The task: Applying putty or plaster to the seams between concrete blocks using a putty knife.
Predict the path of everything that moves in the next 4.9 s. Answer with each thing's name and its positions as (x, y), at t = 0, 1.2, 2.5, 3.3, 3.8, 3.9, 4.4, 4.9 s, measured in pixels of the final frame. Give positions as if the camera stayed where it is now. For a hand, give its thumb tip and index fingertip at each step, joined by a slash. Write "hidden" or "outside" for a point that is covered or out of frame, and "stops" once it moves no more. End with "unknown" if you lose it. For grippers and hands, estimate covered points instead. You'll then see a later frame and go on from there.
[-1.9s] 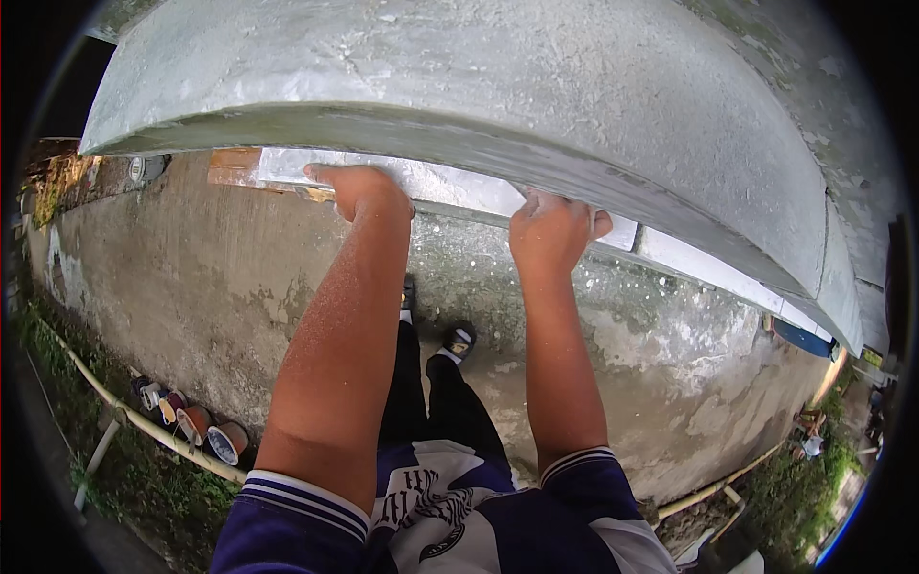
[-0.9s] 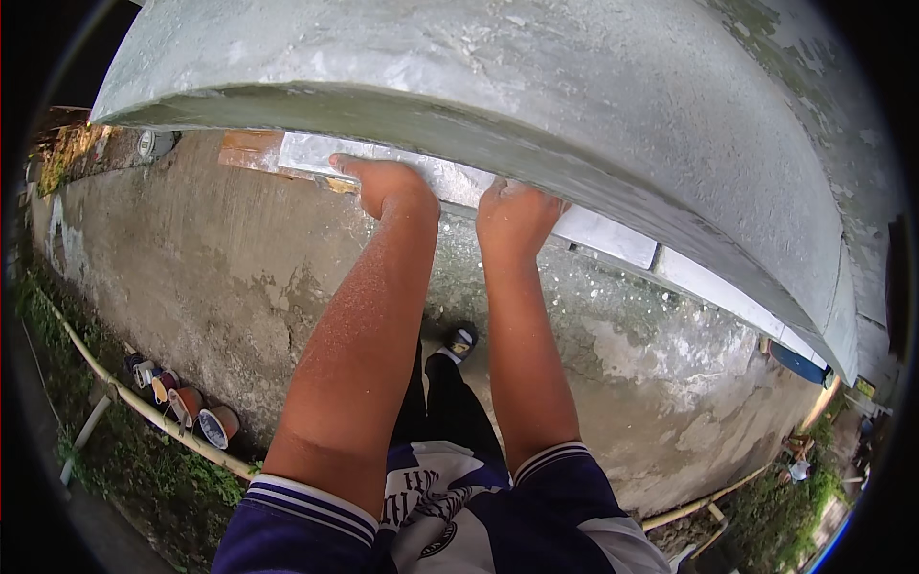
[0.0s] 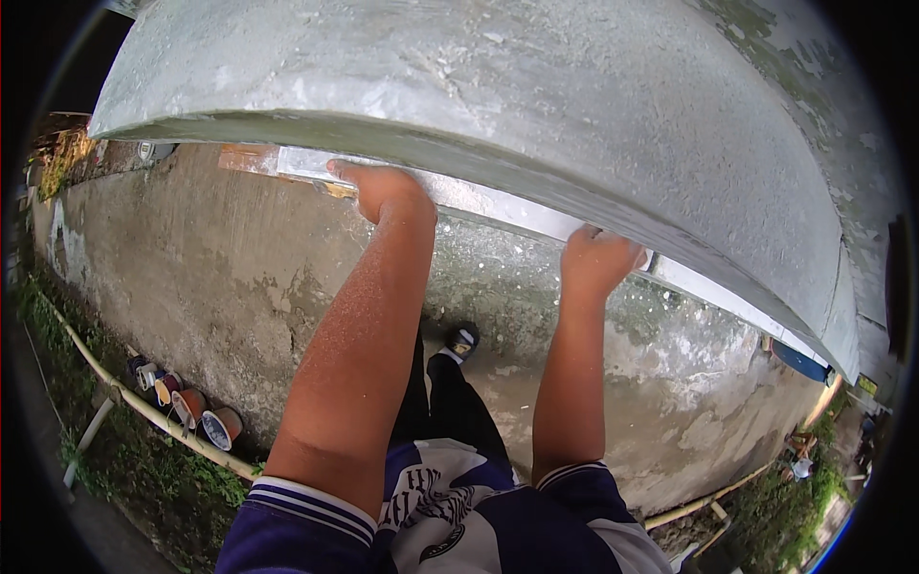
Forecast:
rusty putty knife: (342, 191) (335, 189) (351, 192) (355, 188) (287, 214) (273, 198) hidden hidden
left hand: (425, 201)/(381, 177) (410, 198)/(379, 171) (404, 185)/(394, 158) (341, 187)/(371, 161) (284, 191)/(296, 208) (277, 181)/(280, 198) (311, 156)/(312, 159) (315, 142)/(314, 141)
right hand: (594, 226)/(608, 209) (551, 227)/(559, 216) (508, 211)/(525, 200) (628, 251)/(636, 250) (573, 230)/(584, 228) (618, 247)/(627, 249) (494, 199)/(507, 193) (431, 164)/(440, 163)

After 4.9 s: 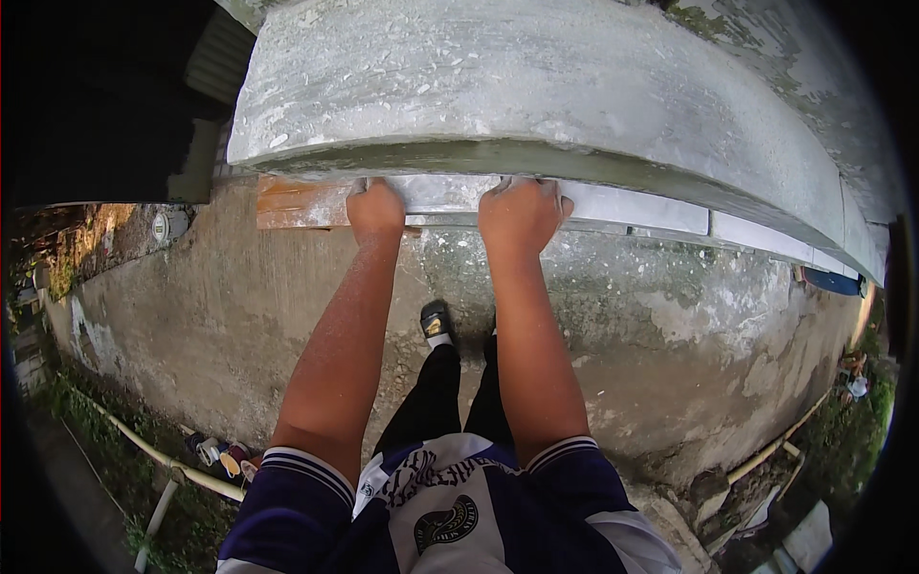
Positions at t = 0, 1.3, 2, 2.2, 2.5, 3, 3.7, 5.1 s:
rusty putty knife: hidden hidden hidden (414, 230) (415, 228) (409, 222) hidden (371, 223)
white rolled sandpaper: (498, 185) (455, 195) (479, 204) (672, 214) hidden hidden hidden (409, 163)
left hand: (383, 184)/(378, 184) (384, 177)/(377, 176) (375, 182)/(365, 182) (381, 183)/(374, 185) (373, 187)/(372, 189) (377, 196)/(376, 195) (385, 199)/(383, 203) (370, 227)/(385, 232)
right hand: (519, 185)/(525, 182) (481, 206)/(479, 184) (512, 213)/(509, 193) (674, 216)/(679, 208) (660, 198)/(674, 186) (659, 204)/(666, 190) (568, 178)/(596, 168) (430, 172)/(447, 161)

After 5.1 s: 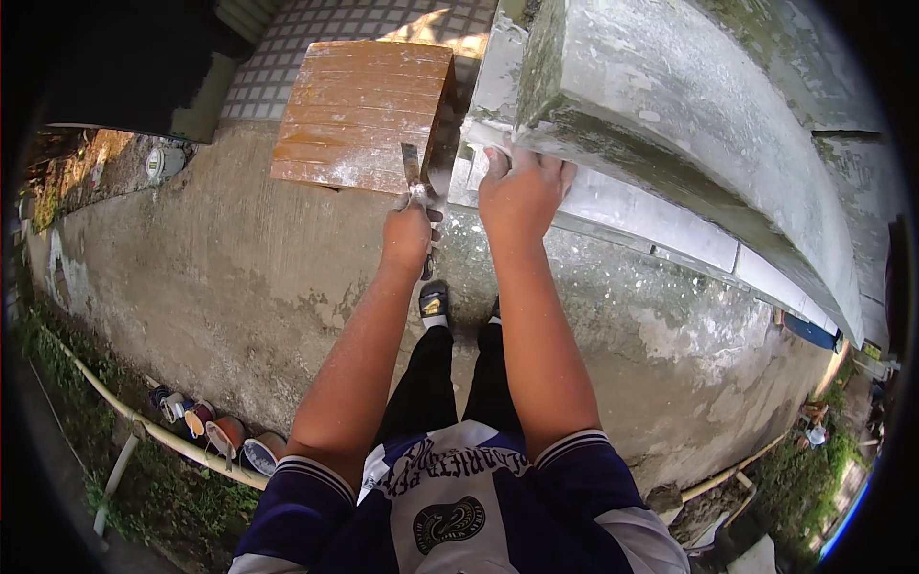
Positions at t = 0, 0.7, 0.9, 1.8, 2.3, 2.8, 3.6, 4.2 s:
rusty putty knife: (416, 194) (425, 178) (407, 200) (419, 162) hidden hidden hidden hidden
white rolled sandpaper: (485, 141) (437, 143) (484, 155) (658, 222) (628, 208) hidden hidden hidden
left hand: (416, 198)/(429, 206) (423, 172)/(444, 190) (406, 192)/(427, 204) (428, 166)/(430, 173) (448, 165)/(440, 172) (457, 156)/(445, 160) (452, 160)/(438, 164) (438, 152)/(423, 149)
right hand: (507, 156)/(527, 149) (461, 159)/(467, 152) (567, 173)/(576, 166) (650, 231)/(664, 222) (632, 220)/(638, 209) (549, 186)/(560, 182) (547, 192)/(553, 184) (702, 242)/(703, 248)

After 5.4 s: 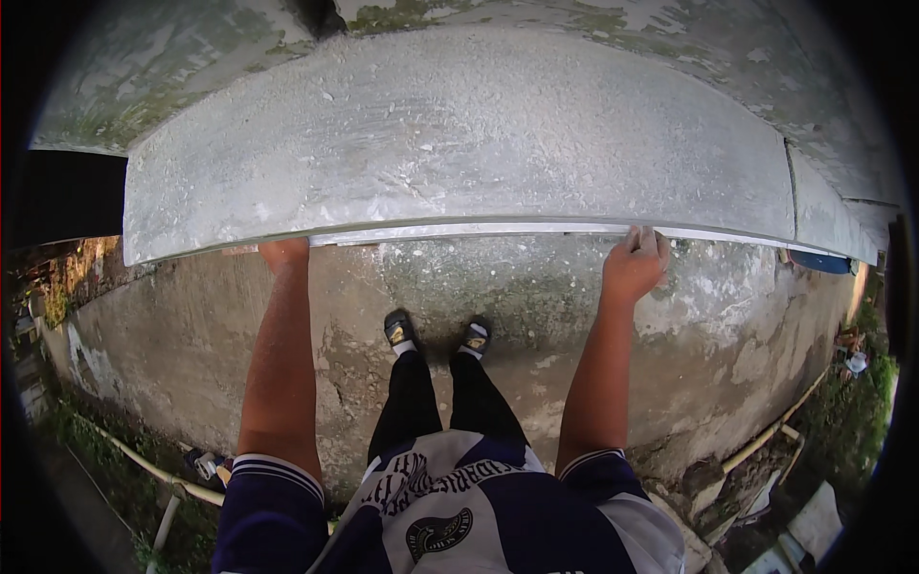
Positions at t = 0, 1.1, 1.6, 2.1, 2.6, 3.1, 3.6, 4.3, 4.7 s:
rusty putty knife: hidden hidden hidden hidden hidden hidden (295, 209) (279, 232) (306, 216)
white rolled sandpaper: hidden hidden hidden hidden hidden (341, 213) (306, 214) (279, 216) (294, 219)
left hand: (292, 214)/(280, 208) (295, 217)/(284, 207) (307, 213)/(301, 209) (322, 217)/(314, 210) (315, 211)/(315, 209) (311, 211)/(320, 211) (289, 222)/(308, 226) (280, 242)/(298, 240) (302, 227)/(319, 224)
right hand: (630, 234)/(638, 231) (496, 229)/(499, 222) (369, 240)/(371, 231) (538, 220)/(547, 222) (551, 213)/(557, 212) (362, 232)/(363, 214) (313, 238)/(319, 212) (302, 223)/(303, 203) (465, 202)/(471, 200)

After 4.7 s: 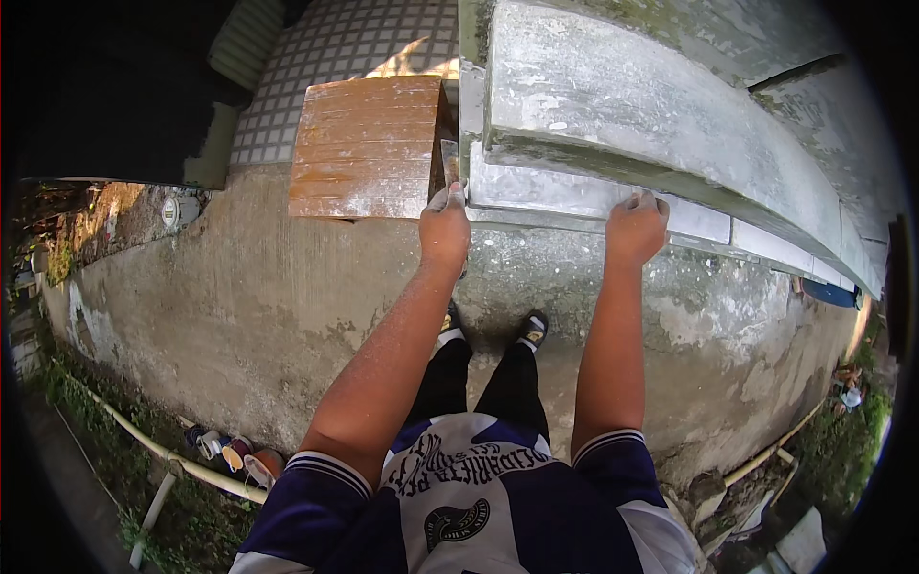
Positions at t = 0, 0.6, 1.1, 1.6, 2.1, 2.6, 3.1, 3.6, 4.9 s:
rusty putty knife: (452, 179) (443, 183) hidden hidden hidden hidden hidden (414, 165) (705, 265)
white rolled sandpaper: (451, 178) (485, 189) (513, 200) hidden hidden hidden (673, 234) (640, 298) (753, 288)
left hand: (451, 189)/(461, 191) (443, 183)/(451, 185) (450, 175)/(439, 184) (459, 174)/(436, 174) (442, 174)/(412, 167) (446, 174)/(408, 159) (441, 160)/(419, 166) (437, 172)/(427, 185) (706, 302)/(694, 260)
right hand: (621, 198)/(624, 196) (581, 201)/(586, 184) (537, 224)/(539, 200) (703, 233)/(707, 230) (653, 218)/(658, 212) (651, 229)/(659, 221) (669, 243)/(678, 236) (643, 294)/(646, 287) (747, 301)/(760, 284)

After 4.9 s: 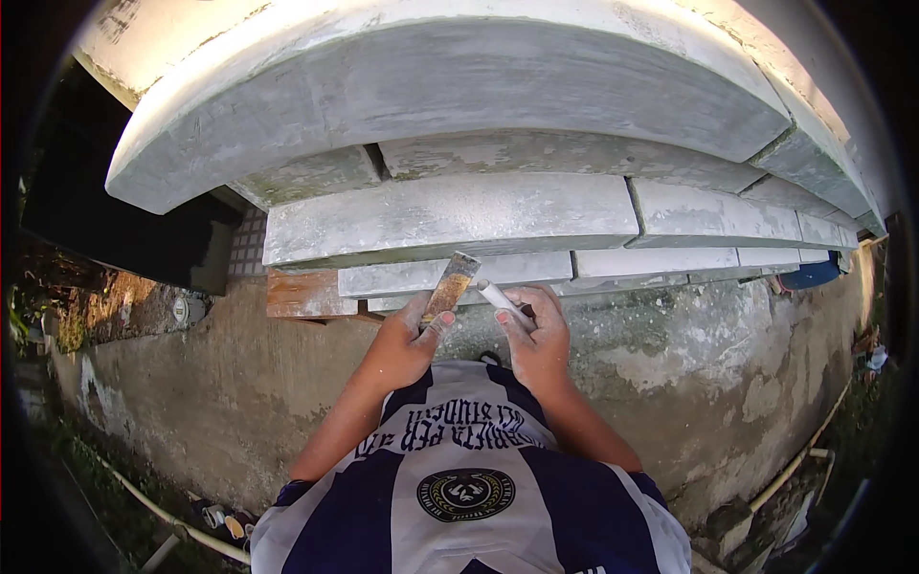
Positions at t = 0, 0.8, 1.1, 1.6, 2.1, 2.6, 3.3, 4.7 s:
rusty putty knife: (444, 298) (421, 269) (417, 282) (394, 274) (401, 276) (398, 273) (402, 272) (387, 275)
white rolled sandpaper: (503, 303) (513, 262) (575, 241) hidden hidden hidden hidden (446, 189)
left hand: (444, 324)/(440, 298) (430, 266)/(440, 280) (427, 284)/(437, 281) (397, 269)/(400, 276) (402, 262)/(412, 270) (397, 262)/(410, 268) (403, 262)/(416, 266) (387, 265)/(398, 270)
right hand: (502, 316)/(510, 297) (514, 277)/(523, 257) (574, 252)/(587, 237) (601, 205)/(608, 197) (638, 209)/(642, 212) (619, 209)/(624, 203) (620, 202)/(615, 185) (468, 205)/(454, 188)

